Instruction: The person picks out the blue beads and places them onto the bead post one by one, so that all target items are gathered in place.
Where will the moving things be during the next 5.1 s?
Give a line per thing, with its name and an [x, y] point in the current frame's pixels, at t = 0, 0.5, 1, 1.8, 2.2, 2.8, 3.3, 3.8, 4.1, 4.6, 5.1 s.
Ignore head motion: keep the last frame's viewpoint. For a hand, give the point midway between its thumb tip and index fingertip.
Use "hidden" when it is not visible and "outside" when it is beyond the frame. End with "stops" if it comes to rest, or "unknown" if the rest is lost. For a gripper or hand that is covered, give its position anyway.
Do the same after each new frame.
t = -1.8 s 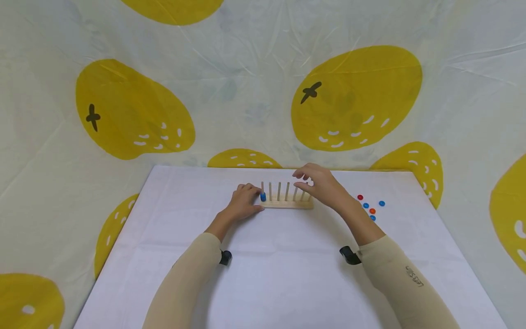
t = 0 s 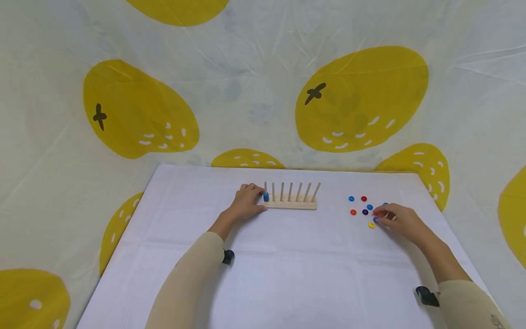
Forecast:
blue bead: [376, 220] [376, 220] [376, 220] [361, 204] [341, 194] [309, 181] [284, 178] [271, 179] [265, 180] stops
right hand: [382, 219] [380, 222] [380, 222] [366, 207] [345, 198] [313, 183] [289, 181] [275, 182] [270, 184] stops

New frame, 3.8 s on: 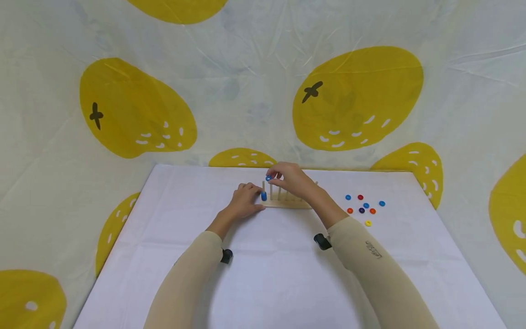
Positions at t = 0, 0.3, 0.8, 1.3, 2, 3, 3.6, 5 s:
blue bead: [269, 177] [263, 179] [263, 182] [263, 183] [264, 192] stops
right hand: [273, 181] [268, 182] [268, 185] [269, 185] [283, 181] [353, 181] [355, 194] [354, 199]

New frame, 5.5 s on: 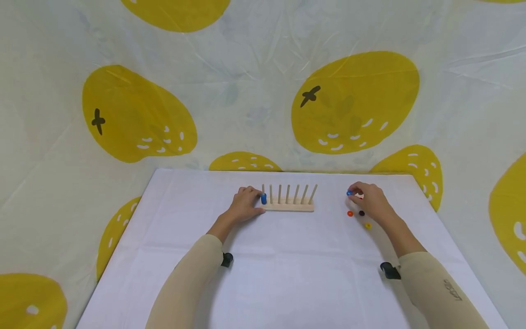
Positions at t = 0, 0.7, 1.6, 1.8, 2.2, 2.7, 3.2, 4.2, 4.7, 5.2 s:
blue bead: [349, 193] [334, 181] [293, 179] [283, 182] [271, 182] [263, 183] [262, 185] [263, 193] stops
right hand: [355, 195] [339, 183] [297, 182] [289, 184] [276, 183] [268, 185] [267, 187] [272, 185] [299, 182] [339, 186]

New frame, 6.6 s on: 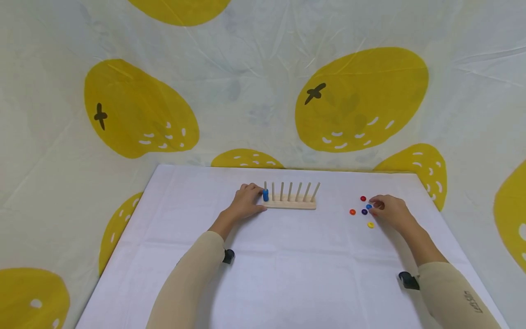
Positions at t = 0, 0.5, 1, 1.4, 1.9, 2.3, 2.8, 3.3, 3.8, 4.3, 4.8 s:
blue bead: [369, 207] [369, 206] [368, 199] [360, 190] [338, 177] [320, 172] [295, 173] [273, 177] [265, 181] stops
right hand: [375, 208] [374, 209] [372, 203] [365, 193] [343, 179] [325, 175] [300, 176] [278, 180] [270, 182] stops

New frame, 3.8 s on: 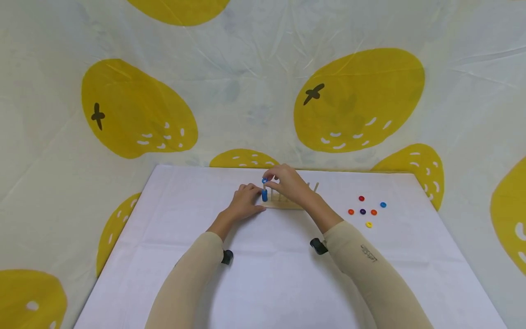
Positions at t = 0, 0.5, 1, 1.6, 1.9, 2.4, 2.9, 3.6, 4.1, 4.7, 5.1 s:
right hand: [269, 182] [268, 185] [268, 186] [272, 184] [276, 183] [300, 185] [334, 187] [376, 195] [389, 204] stops

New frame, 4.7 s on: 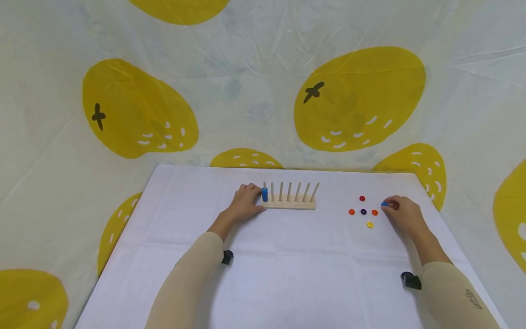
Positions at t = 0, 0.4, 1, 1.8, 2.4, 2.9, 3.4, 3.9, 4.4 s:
blue bead: [384, 204] [385, 204] [375, 195] [332, 179] [298, 174] [277, 176] [267, 178] stops
right hand: [390, 206] [390, 207] [380, 199] [338, 181] [303, 176] [282, 178] [271, 180] [268, 184] [268, 183]

